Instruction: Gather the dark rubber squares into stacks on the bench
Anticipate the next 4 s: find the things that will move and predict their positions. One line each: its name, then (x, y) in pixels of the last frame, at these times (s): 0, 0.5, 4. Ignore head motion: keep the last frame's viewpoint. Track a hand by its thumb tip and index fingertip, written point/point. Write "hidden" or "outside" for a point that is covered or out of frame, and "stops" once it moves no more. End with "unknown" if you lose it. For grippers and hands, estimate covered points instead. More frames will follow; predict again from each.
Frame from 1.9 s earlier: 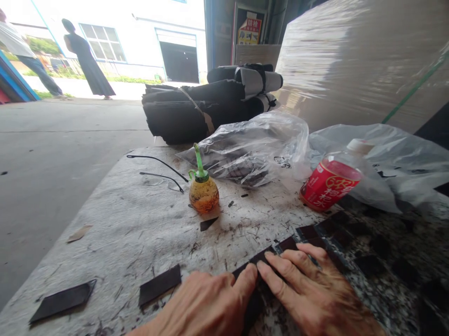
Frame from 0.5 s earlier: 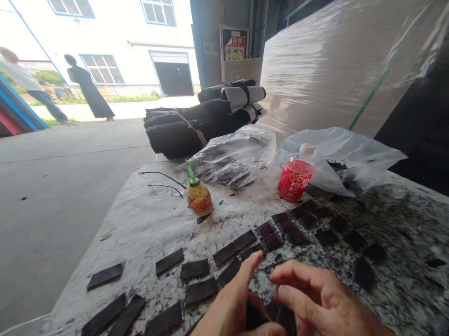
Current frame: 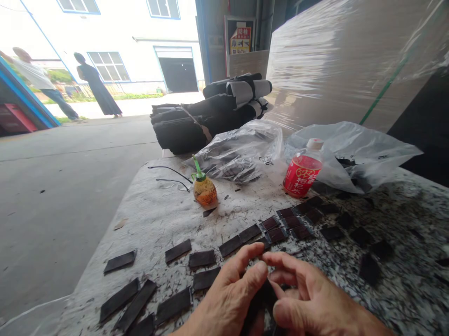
small stack of dark rubber squares: (258, 304) (254, 296) hidden
dark rubber square: hidden (271, 275) (275, 231)
left hand: (266, 259)/(264, 250) (261, 254)/(254, 243) (252, 255)/(270, 244)
right hand: (277, 317)/(258, 265) (273, 296)/(262, 274) (286, 244)/(271, 235)

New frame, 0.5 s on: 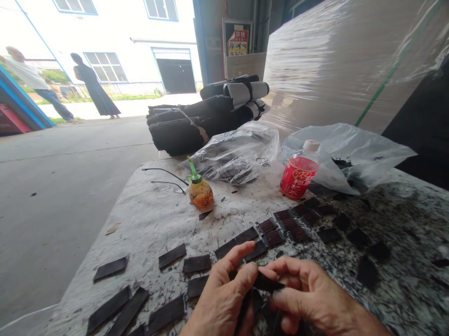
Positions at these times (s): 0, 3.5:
dark rubber square: (267, 282) (272, 235)
left hand: (257, 259)/(250, 248) (249, 260)/(267, 247)
right hand: (269, 304)/(258, 281) (283, 248)/(268, 238)

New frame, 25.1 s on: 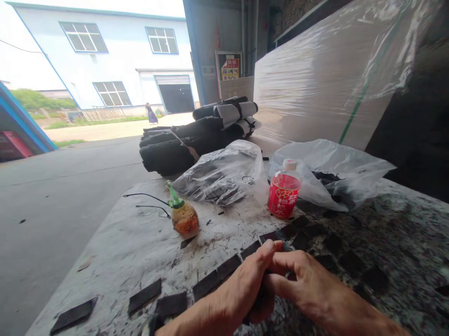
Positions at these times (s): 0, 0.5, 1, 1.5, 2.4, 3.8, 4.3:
small stack of dark rubber squares: (261, 295) (255, 268) hidden hidden hidden hidden hidden
dark rubber square: hidden (281, 260) (274, 245) stops
left hand: (268, 242)/(283, 251) (275, 265)/(272, 263) (259, 256)/(256, 268) (257, 270)/(267, 257) (269, 290)/(271, 259) (261, 282)/(270, 254) (256, 267)/(270, 252)
right hand: (262, 277)/(264, 304) (288, 261)/(289, 271) (282, 243)/(283, 249) (281, 243)/(282, 248) (283, 242)/(282, 247) (291, 238)/(283, 235) (308, 259)/(279, 245)

